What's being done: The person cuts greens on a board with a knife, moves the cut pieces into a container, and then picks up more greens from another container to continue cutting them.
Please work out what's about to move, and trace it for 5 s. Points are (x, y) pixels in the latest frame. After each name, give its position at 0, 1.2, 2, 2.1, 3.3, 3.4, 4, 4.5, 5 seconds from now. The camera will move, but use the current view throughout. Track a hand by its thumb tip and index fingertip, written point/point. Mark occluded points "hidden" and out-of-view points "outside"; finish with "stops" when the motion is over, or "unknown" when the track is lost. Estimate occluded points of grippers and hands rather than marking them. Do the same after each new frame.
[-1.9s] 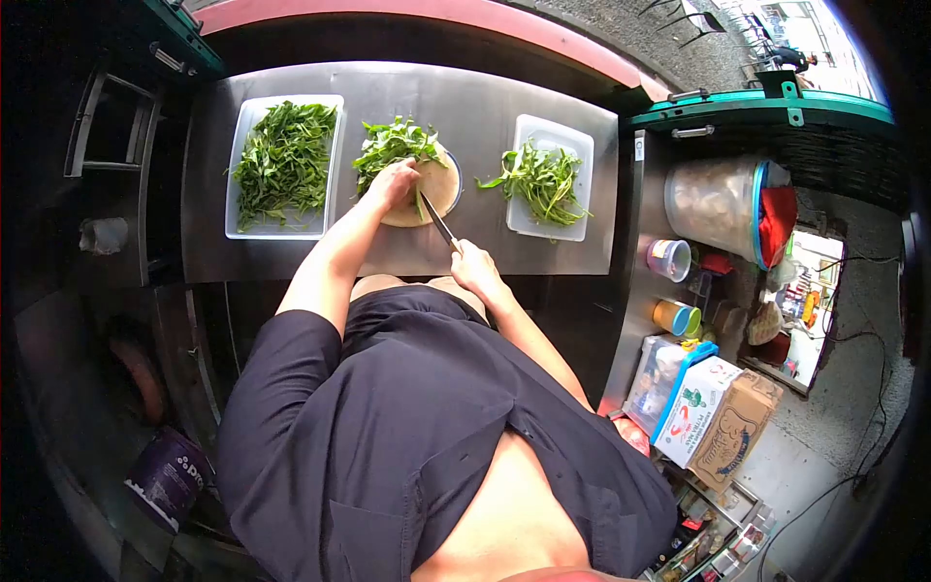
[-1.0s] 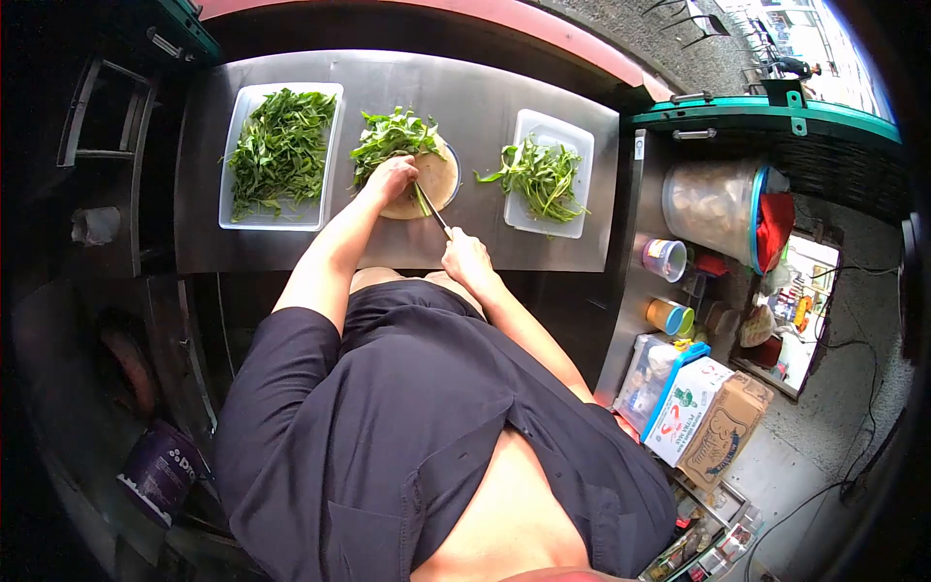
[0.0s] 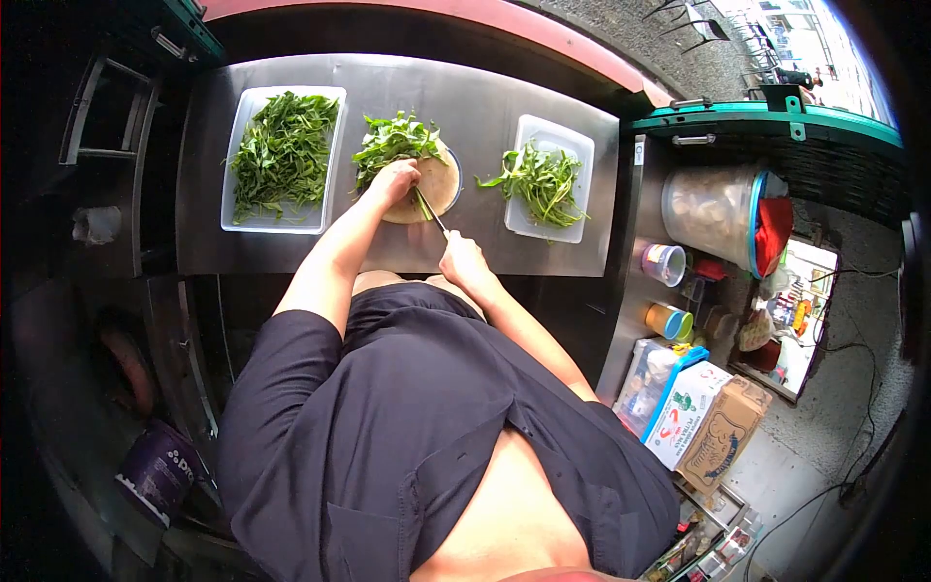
kitchen knife with wooden handle: (441, 226) (444, 229) (451, 241) (450, 243) (467, 266) (474, 265) (450, 238) stops
left hand: (412, 183)/(411, 186) (412, 183)/(410, 186) (412, 184)/(411, 186) (412, 184)/(411, 185) (413, 199)/(420, 196) (416, 208)/(421, 207) (415, 209)/(414, 204) stops
right hand: (450, 247)/(453, 242) (453, 253)/(457, 246) (463, 264)/(464, 263) (461, 266)/(462, 265) (477, 291)/(475, 287) (482, 288)/(479, 285) (458, 263)/(460, 259) stops

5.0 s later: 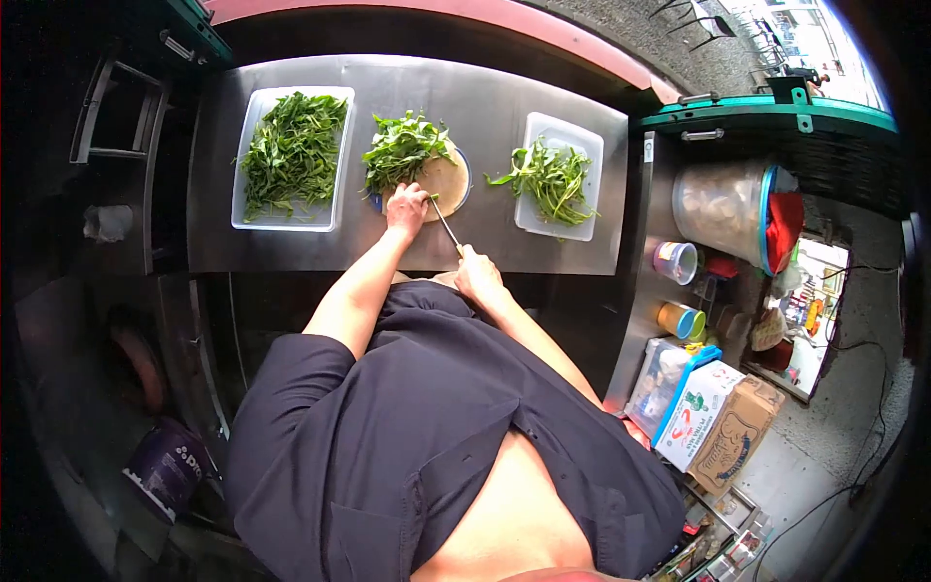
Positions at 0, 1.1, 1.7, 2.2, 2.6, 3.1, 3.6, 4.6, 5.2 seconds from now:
kitchen knife with wooden handle: (452, 237) (466, 222) (458, 235) (459, 241) (463, 230) (451, 233) (444, 236) (452, 237) (458, 227)
right hand: (461, 261)/(466, 256) (478, 248)/(480, 241) (472, 258)/(474, 251) (474, 268)/(475, 260) (473, 254)/(477, 251) (461, 258)/(465, 252) (452, 254)/(456, 251) (467, 267)/(468, 259) (470, 252)/(473, 249)

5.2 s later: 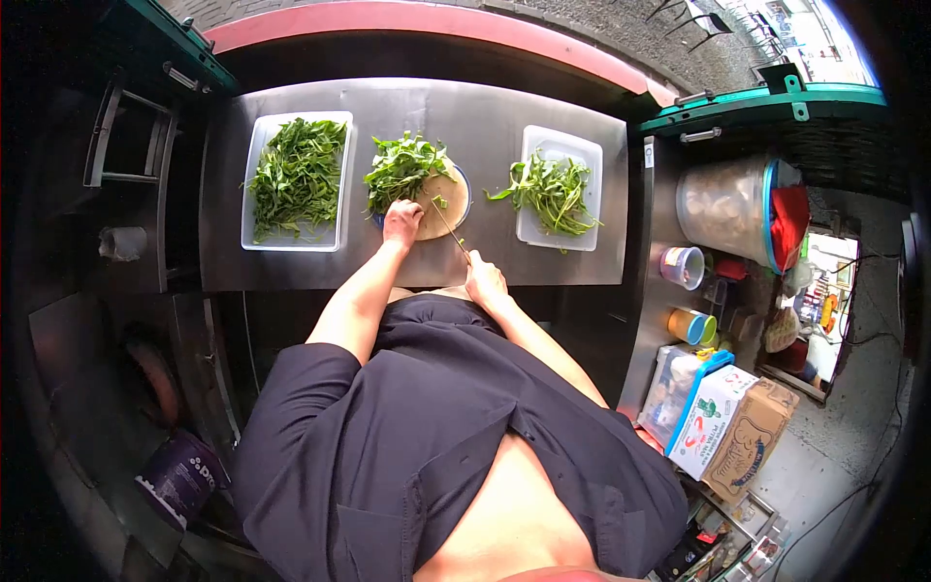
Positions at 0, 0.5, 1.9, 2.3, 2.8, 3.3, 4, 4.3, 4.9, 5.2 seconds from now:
kitchen knife with wooden handle: (458, 243) (448, 249) (452, 249) (447, 253) (443, 257) (443, 254) (487, 236) (482, 215) stops
left hand: (422, 214)/(420, 211) (413, 219)/(413, 214) (414, 219)/(411, 218) (413, 221)/(412, 217) (409, 222)/(407, 221) (407, 225)/(406, 221) (402, 213)/(398, 210) (405, 222)/(400, 220) (410, 211)/(405, 214) (405, 207)/(405, 209)
right hand: (471, 267)/(474, 264) (459, 273)/(464, 269) (465, 274)/(467, 271) (457, 277)/(461, 272) (452, 276)/(457, 273) (454, 273)/(457, 268) (490, 263)/(500, 249) (461, 249)/(470, 236) (453, 209)/(456, 198) (422, 213)/(430, 190)

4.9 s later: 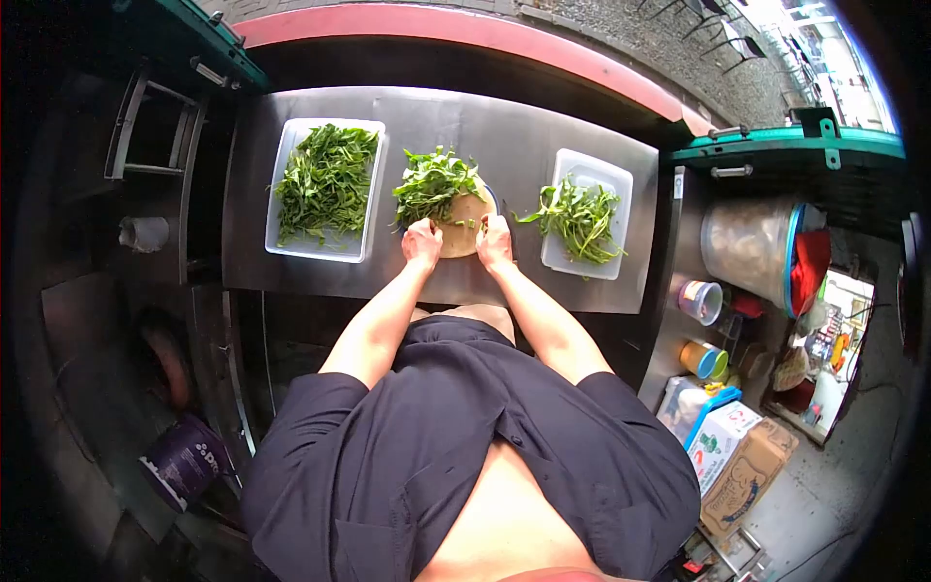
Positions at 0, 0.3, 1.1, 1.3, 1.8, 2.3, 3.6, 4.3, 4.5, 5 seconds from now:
left hand: (438, 228)/(432, 231) (433, 224)/(432, 225) (436, 223)/(435, 215) (431, 209)/(428, 204) (414, 213)/(418, 205) (436, 223)/(437, 211) (555, 253)/(557, 251) (588, 254)/(584, 249) (585, 258)/(581, 254) (555, 249)/(554, 243)
right hand: (481, 230)/(484, 219) (449, 232)/(459, 209) (437, 217)/(443, 206) (433, 205)/(438, 195) (456, 216)/(466, 207) (450, 214)/(454, 209) (580, 253)/(588, 256) (587, 256)/(588, 254) (587, 261)/(587, 259) (564, 250)/(568, 242)

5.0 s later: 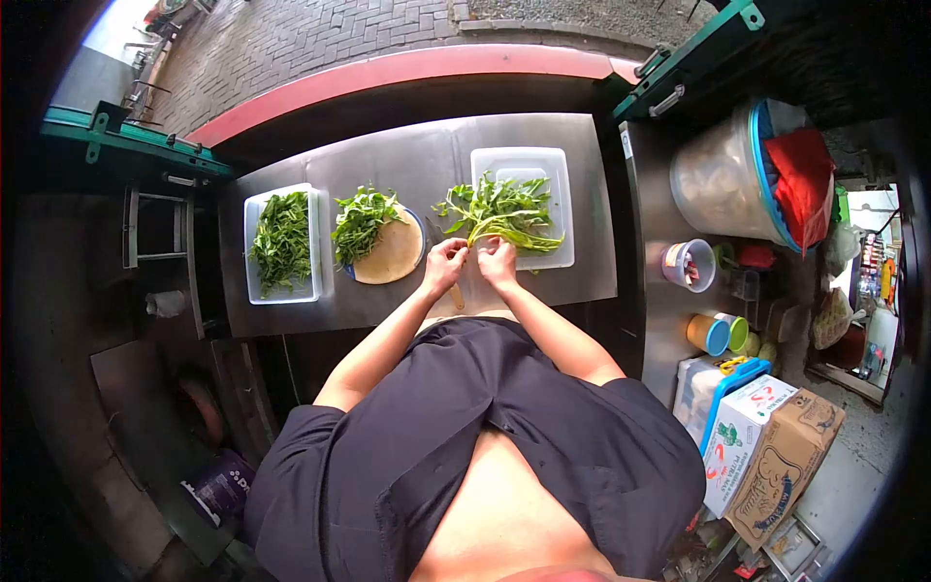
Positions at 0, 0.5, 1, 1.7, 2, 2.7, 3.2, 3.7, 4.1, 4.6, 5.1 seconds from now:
kitchen knife with wooden handle: (447, 274) (447, 274) (447, 274) (447, 274) (451, 267) (417, 293) (411, 295) (419, 293) (425, 277) (422, 283) (412, 285)
leafy water spinach sprig: (477, 226) (465, 227) (389, 221) (388, 228) (391, 229) (395, 229) (392, 229) (395, 230) (393, 229) (394, 231) (388, 239)
left hand: (466, 250)/(468, 245) (461, 254)/(463, 249) (406, 248)/(404, 245) (396, 258)/(393, 256) (398, 255)/(396, 255) (400, 252)/(398, 253) (398, 252)/(396, 253) (396, 252)/(394, 253) (395, 256)/(389, 253) (397, 251)/(394, 250) (389, 255)/(385, 254)
right hand: (482, 248)/(488, 239) (491, 230)/(501, 222) (529, 235)/(535, 233) (439, 287)/(455, 262) (450, 291)/(459, 280) (424, 321)/(430, 312) (419, 326)/(427, 320) (430, 324)/(435, 319) (432, 306)/(440, 301) (430, 313)/(437, 308) (419, 306)/(426, 301)

